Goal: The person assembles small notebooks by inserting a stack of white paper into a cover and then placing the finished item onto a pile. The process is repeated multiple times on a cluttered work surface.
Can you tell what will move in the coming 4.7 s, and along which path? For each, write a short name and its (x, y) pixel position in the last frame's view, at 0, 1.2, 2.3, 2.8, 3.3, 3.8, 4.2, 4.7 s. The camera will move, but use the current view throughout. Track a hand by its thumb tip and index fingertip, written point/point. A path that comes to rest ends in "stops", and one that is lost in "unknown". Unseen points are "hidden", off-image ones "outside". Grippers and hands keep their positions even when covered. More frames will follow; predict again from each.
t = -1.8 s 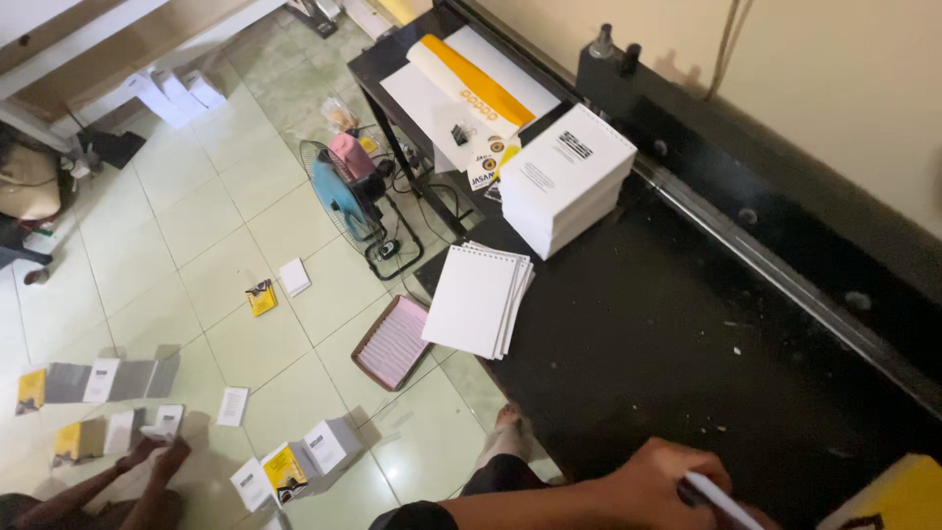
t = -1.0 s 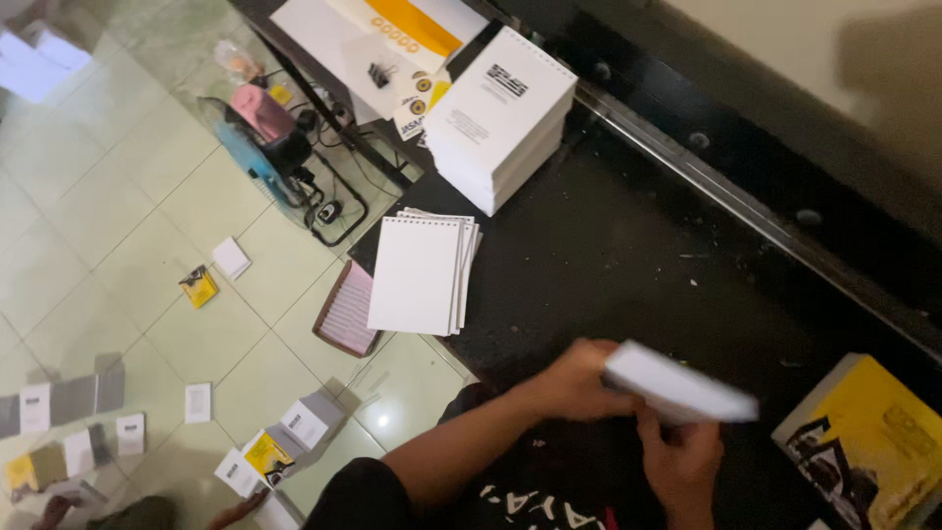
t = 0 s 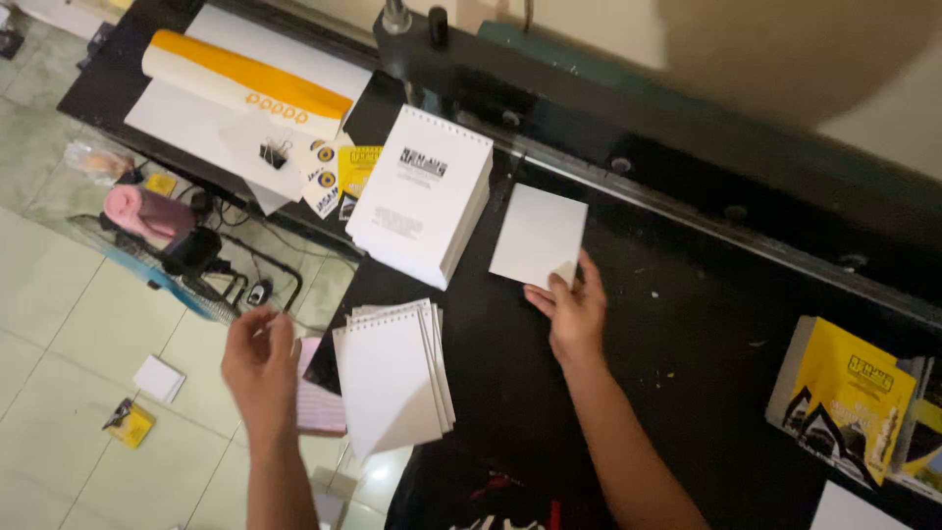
bundle of white sheets: (539, 236) (548, 197) (532, 320) (420, 373) (385, 372) (367, 371) stops
bundle of white sheets: (857, 511) (857, 511) (857, 511) (857, 511) (857, 511) (857, 511) outside outside
left hand: (287, 321)/(272, 313) (264, 324)/(316, 316) (394, 360)/(381, 340) (381, 414)/(380, 412) (379, 406)/(325, 385) (542, 440)/(528, 416) outside/(784, 504) outside/(772, 508)
right hand: (555, 277)/(582, 252) (553, 228)/(582, 204) (557, 387)/(590, 326) (456, 435)/(472, 357) (556, 402)/(554, 361) (848, 524)/(842, 520) outside outside

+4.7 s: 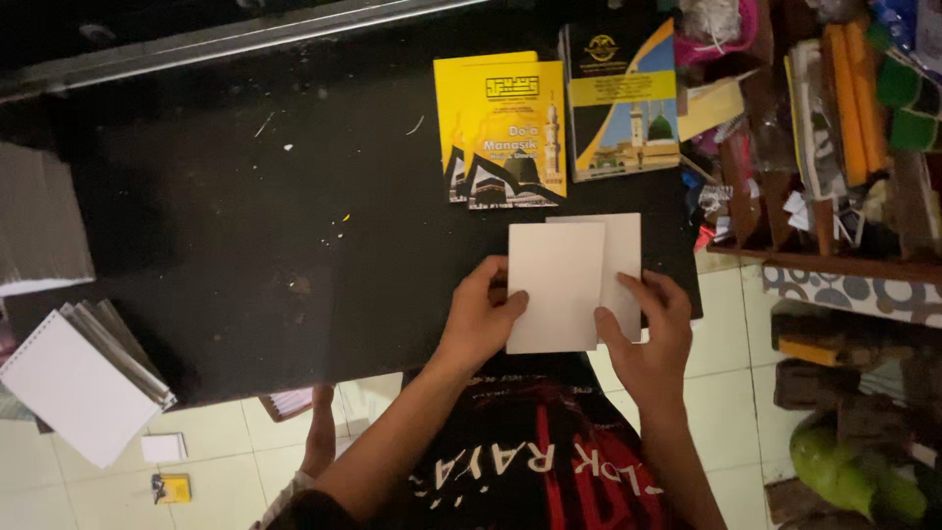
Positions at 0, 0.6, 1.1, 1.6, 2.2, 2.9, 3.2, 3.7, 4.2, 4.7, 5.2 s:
bundle of white sheets: (555, 287) (477, 297) (482, 297) (448, 264) (234, 265) (168, 189) (148, 151) (141, 117) (131, 119) (135, 120) (203, 249)
left hand: (523, 296)/(524, 270) (442, 312)/(433, 298) (445, 316)/(426, 306) (404, 340)/(393, 331) (180, 364)/(184, 324) outside/(3, 475) outside/(29, 413) (11, 432)/(64, 385) (12, 429)/(62, 387) outside/(34, 407) (6, 443)/outside
right hand: (599, 308)/(622, 276) (483, 302)/(485, 267) (464, 297)/(467, 279) (450, 305)/(445, 265) (289, 313)/(270, 238) (172, 231)/(190, 178) (150, 199)/(161, 145) (132, 156)/(150, 100) (124, 159)/(126, 103) (150, 165)/(137, 122) (226, 319)/(228, 236)

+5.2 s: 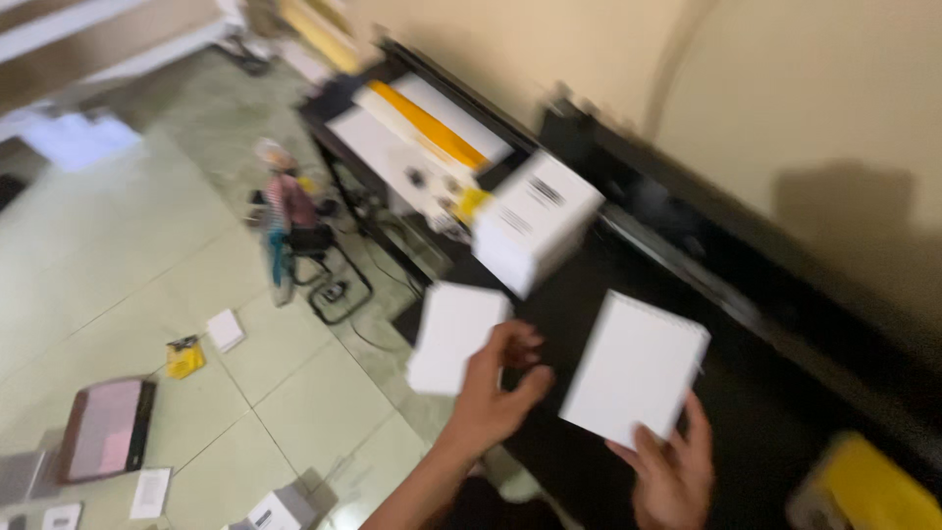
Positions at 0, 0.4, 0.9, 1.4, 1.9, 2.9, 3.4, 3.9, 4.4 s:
bundle of white sheets: (636, 370) (551, 399) (516, 357) (460, 342) stops
bundle of white sheets: outside outside outside outside outside outside outside (659, 374) (614, 258)
left hand: (535, 371)/(527, 340) (549, 419)/(543, 391) (507, 376)/(508, 350) (644, 486)/(641, 451) outside outside outside (612, 385)/(597, 358) (397, 267)/(398, 274)
right hand: (639, 429)/(684, 392) outside/(682, 489) outside outside outside outside outside (663, 428)/(690, 402) (614, 293)/(644, 288)

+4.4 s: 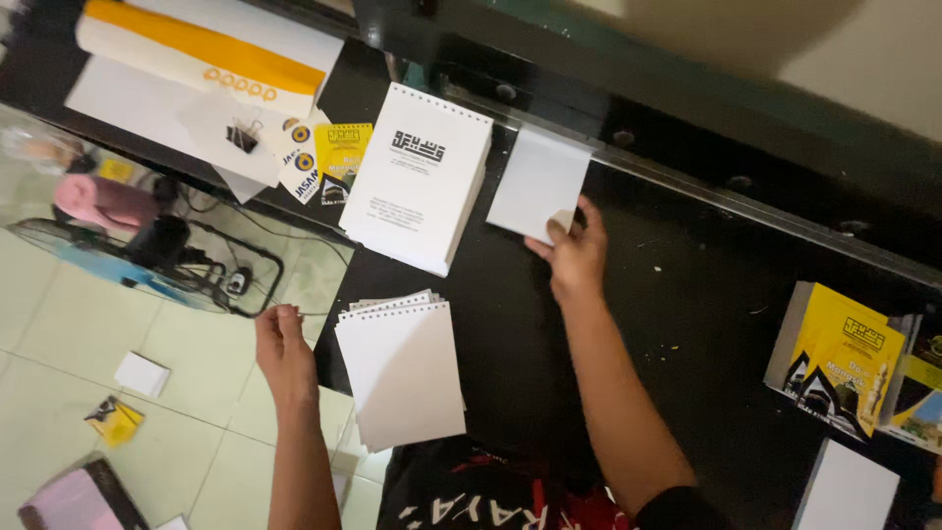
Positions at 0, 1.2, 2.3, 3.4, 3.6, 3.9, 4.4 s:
bundle of white sheets: (540, 183) (548, 177) (423, 393) (399, 401) stops
bundle of white sheets: (849, 490) (849, 490) hidden (833, 518) (841, 526) outside outside
left hand: (282, 309)/(289, 311) (245, 320)/(289, 310) (434, 430)/(355, 407) outside/(818, 497) outside/(814, 484) outside outside
right hand: (551, 222)/(581, 198) (561, 213)/(591, 187) (596, 429)/(600, 373) outside outside outside outside

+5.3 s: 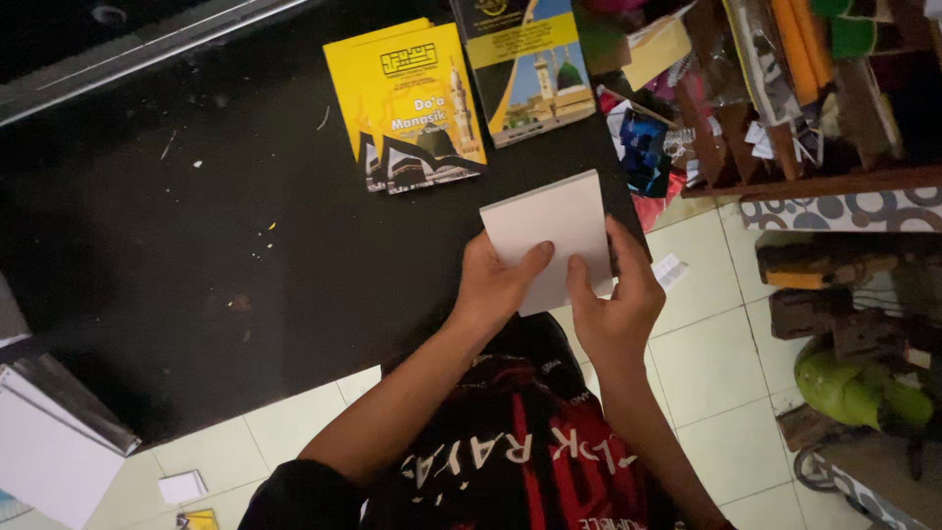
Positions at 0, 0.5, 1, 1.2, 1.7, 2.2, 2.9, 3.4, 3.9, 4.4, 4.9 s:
bundle of white sheets: (548, 241) (530, 239) (529, 247) (529, 247) (541, 251) (497, 286) (363, 305) (156, 330) outside (27, 233) outside
bundle of white sheets: hidden hidden hidden hidden (543, 174) (542, 211) stops
left hand: (556, 247)/(547, 242) (539, 238)/(529, 239) (541, 243)/(527, 246) (539, 242)/(523, 247) (547, 247)/(524, 226) (462, 308)/(447, 262) (359, 301)/(344, 295) (238, 325)/(222, 307) outside/(17, 361) outside outside
right hand: (577, 260)/(609, 223) (561, 258)/(588, 218) (559, 261)/(591, 223) (561, 261)/(594, 223) (573, 251)/(602, 230) (547, 290)/(575, 257) (394, 278)/(403, 266) (287, 332)/(257, 279) (128, 355)/(69, 293) (123, 249)/(139, 194) (68, 192)/(83, 137)

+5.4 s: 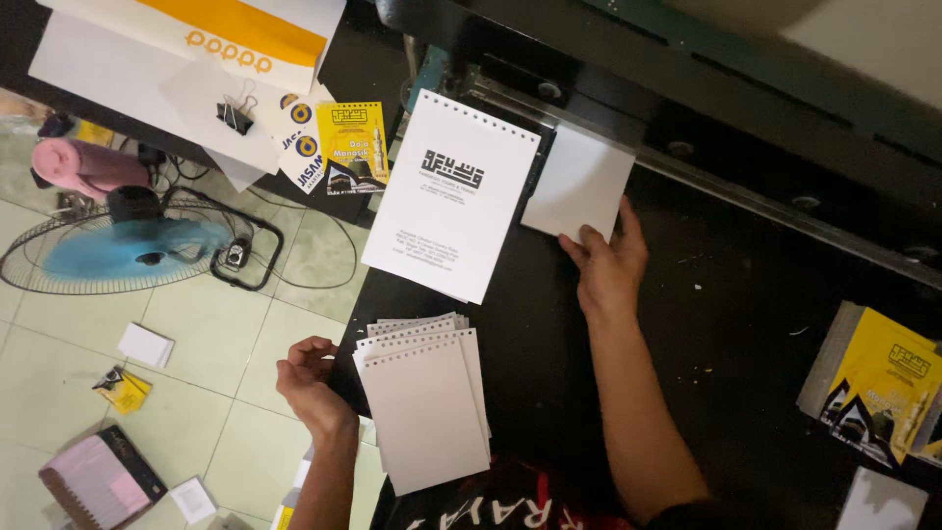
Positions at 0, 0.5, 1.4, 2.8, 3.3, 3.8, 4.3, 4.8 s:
bundle of white sheets: (578, 183) (580, 185) (601, 382) (463, 437) stops
bundle of white sheets: (888, 503) (888, 503) (888, 503) outside outside outside outside (803, 491)
left hand: (286, 360)/(324, 344) (282, 361)/(322, 345) (586, 452)/(574, 405) outside outside/(833, 517) outside outside outside/(812, 528)
right hand: (585, 228)/(619, 196) (584, 229)/(625, 199) (625, 452)/(658, 394) outside outside outside outside (781, 518)/(819, 508)

